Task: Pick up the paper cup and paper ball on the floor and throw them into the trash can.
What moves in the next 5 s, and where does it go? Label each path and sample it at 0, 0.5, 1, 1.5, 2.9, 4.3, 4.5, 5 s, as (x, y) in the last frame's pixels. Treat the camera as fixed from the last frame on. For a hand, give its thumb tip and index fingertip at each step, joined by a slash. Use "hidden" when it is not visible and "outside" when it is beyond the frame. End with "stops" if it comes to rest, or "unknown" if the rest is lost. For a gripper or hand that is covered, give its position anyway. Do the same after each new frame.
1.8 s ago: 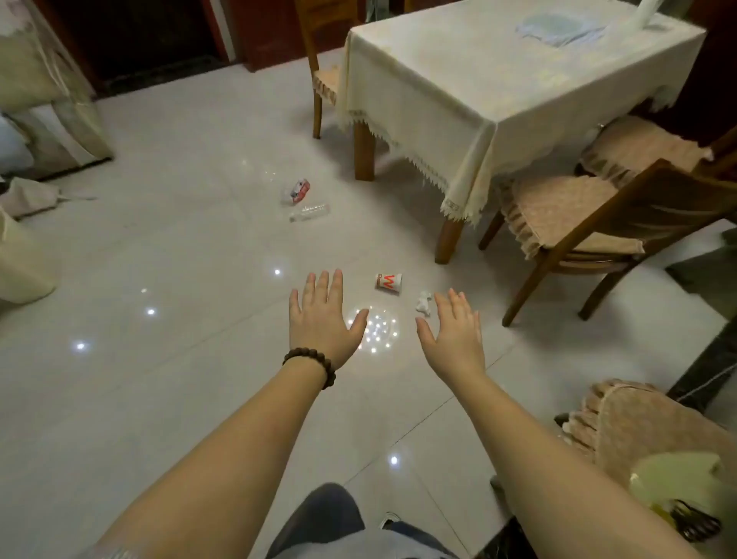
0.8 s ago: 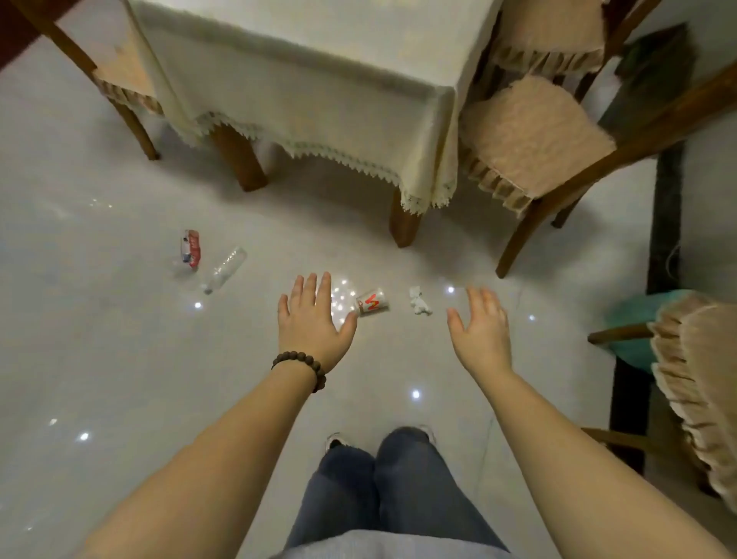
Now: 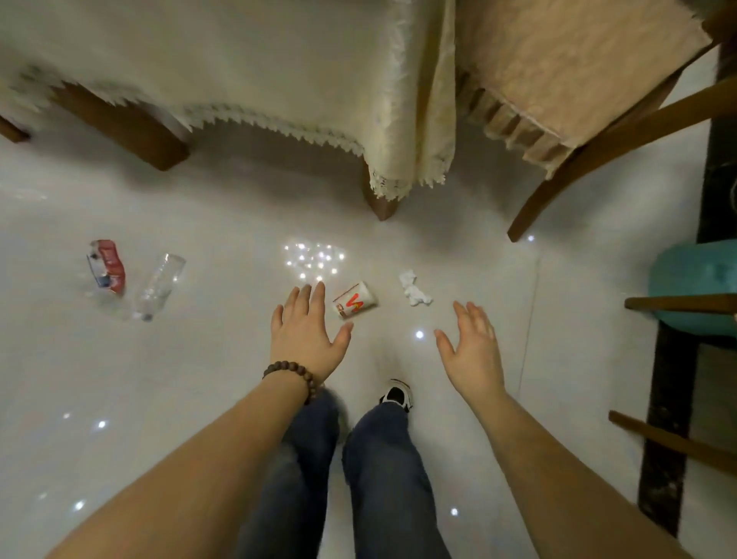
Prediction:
white and red paper cup: (355, 301) (355, 301) (359, 287) (347, 272) outside outside outside outside
crumpled white paper ball: (415, 289) (415, 289) (408, 287) (405, 275) outside outside outside outside
left hand: (347, 317)/(317, 278) (369, 310)/(351, 281) (363, 294)/(348, 273) (353, 283)/(332, 257) outside outside outside outside
right hand: (439, 328)/(458, 300) (412, 300)/(423, 280) (412, 303)/(404, 273) (395, 274)/(404, 262) outside outside outside outside

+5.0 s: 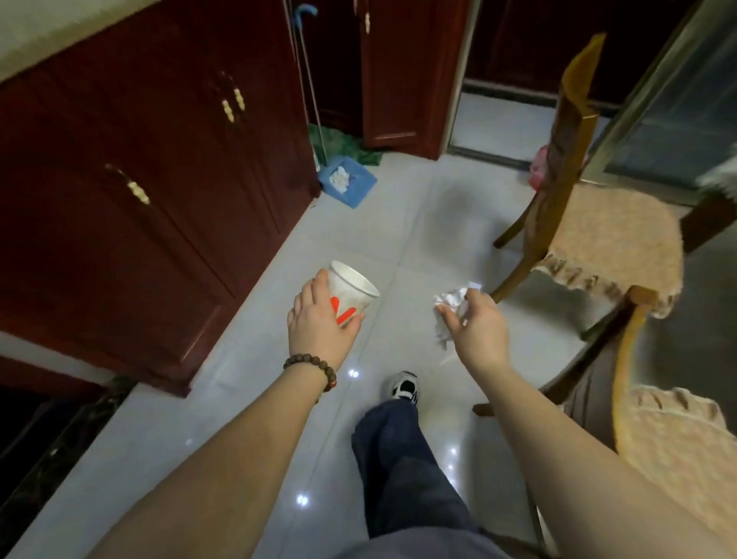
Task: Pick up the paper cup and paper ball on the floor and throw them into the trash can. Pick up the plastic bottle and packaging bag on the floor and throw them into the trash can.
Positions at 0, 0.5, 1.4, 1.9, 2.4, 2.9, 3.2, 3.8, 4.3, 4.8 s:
white and red paper cup: (349, 293) (411, 155) (487, 82) (545, 101) (550, 151) (551, 173) (551, 173) (551, 173) (551, 173) hidden
crumpled white paper ball: (455, 304) (484, 147) (536, 59) (590, 81) (586, 123) (571, 145) (558, 144) (558, 144) (558, 144) hidden
left hand: (363, 309)/(323, 268) (427, 123)/(405, 91) (495, 32)/(492, 12) (563, 45)/(568, 30) (573, 101)/(578, 94) (561, 121)/(563, 117) (560, 116)/(563, 113) (625, 52)/(634, 56) (612, 45)/(635, 51) (521, 52)/(536, 66)
right hand: (441, 303)/(457, 310) (479, 126)/(492, 133) (532, 36)/(538, 46) (594, 56)/(596, 67) (594, 102)/(595, 109) (578, 125)/(581, 133) (572, 129)/(583, 138) (632, 67)/(645, 77) (596, 55)/(599, 67) (482, 59)/(470, 69)

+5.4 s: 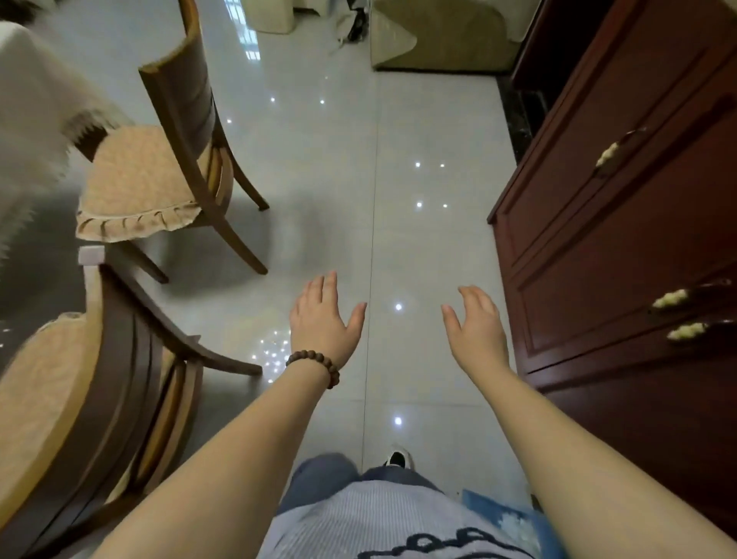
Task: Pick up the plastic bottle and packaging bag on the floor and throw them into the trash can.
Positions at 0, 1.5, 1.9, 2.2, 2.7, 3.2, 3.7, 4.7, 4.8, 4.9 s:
clear plastic bottle: hidden (166, 145) (166, 145) (166, 145) (166, 145) (166, 145) (166, 145) (150, 120) (141, 103) (130, 84)
clear packaging bag with red label: hidden (195, 148) (195, 148) (195, 148) (195, 148) (195, 148) (195, 148) (175, 120) (167, 103) (160, 84)
left hand: (360, 298)/(330, 269) outside outside outside outside (123, 4)/(124, 16) (176, 100)/(175, 113) (178, 116)/(177, 121) (170, 98)/(171, 102) (162, 78)/(165, 81)
right hand: (446, 305)/(461, 288) outside outside outside outside outside/(91, 8) (148, 96)/(143, 103) (157, 111)/(143, 116) (148, 93)/(134, 99) (138, 73)/(122, 79)

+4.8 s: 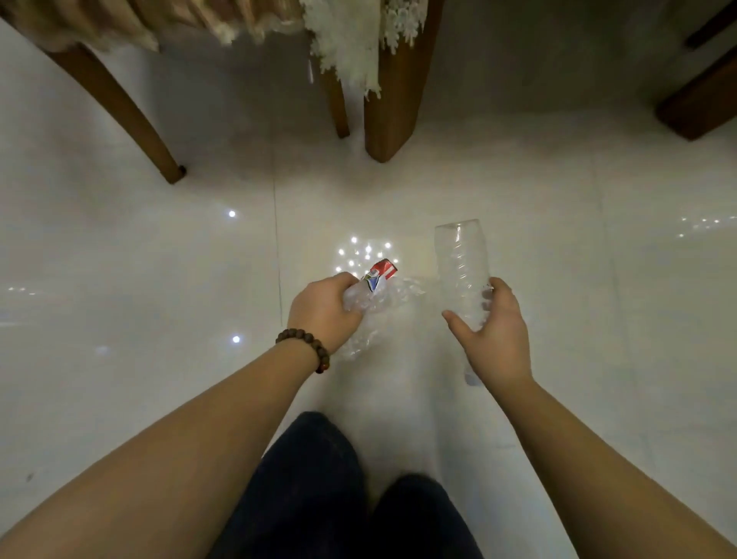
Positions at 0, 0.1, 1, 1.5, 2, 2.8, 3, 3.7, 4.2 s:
clear plastic bottle: (464, 282) (474, 268) hidden hidden hidden outside outside outside outside
clear packaging bag with red label: (374, 292) (357, 281) hidden hidden hidden hidden outside outside outside
left hand: (360, 297)/(359, 292) (339, 290)/(335, 289) unknown
right hand: (444, 310)/(484, 279) (454, 303)/(500, 258) unknown

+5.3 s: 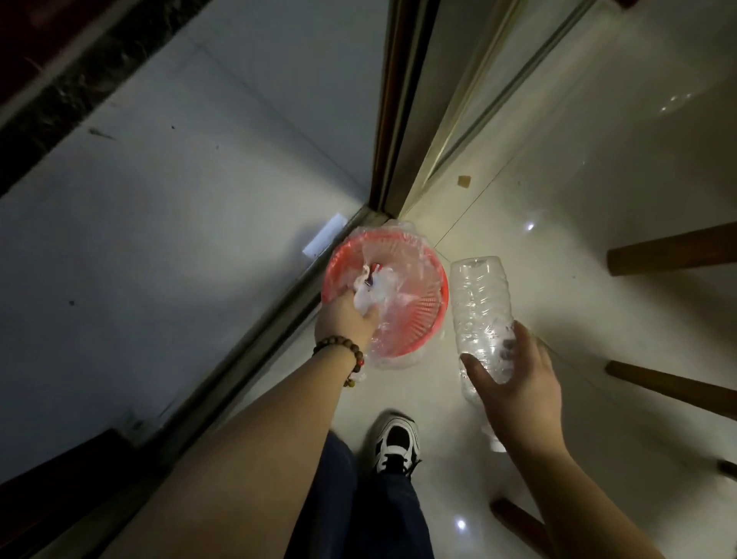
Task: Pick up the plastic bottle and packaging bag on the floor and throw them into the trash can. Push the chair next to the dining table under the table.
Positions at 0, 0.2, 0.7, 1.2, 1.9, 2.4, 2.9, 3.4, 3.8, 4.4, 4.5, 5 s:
clear plastic bottle: (484, 328) (470, 323) (405, 285) (395, 303) stops
left hand: (377, 305)/(360, 297) (394, 298)/(348, 265) (326, 300)/(293, 271) (328, 304)/(292, 272) unknown
right hand: (464, 357)/(507, 319) (450, 352)/(492, 312) (374, 313)/(392, 275) (358, 301)/(389, 259) unknown

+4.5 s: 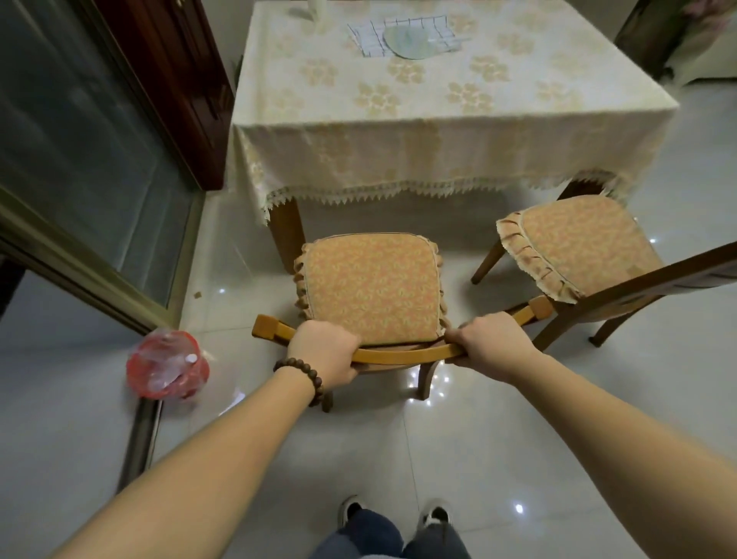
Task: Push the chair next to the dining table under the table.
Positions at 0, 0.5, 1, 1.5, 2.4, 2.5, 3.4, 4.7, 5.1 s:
wooden chair with peach cushion: (373, 303) (389, 240) (383, 186) (355, 144) (342, 120) (342, 119) (363, 232) stops
left hand: (364, 358)/(350, 345) (373, 278)/(362, 266) (366, 210)/(356, 204) (334, 149)/(326, 145) (315, 103)/(284, 85) (314, 105)/(285, 90) (322, 101)/(293, 71) (696, 356)/(691, 312) outside
right hand: (447, 352)/(452, 345) (450, 268)/(454, 262) (428, 204)/(434, 202) (390, 143)/(394, 144) (370, 98)/(412, 87) (369, 99)/(410, 86) (381, 94)/(408, 79) (730, 408)/outside outside

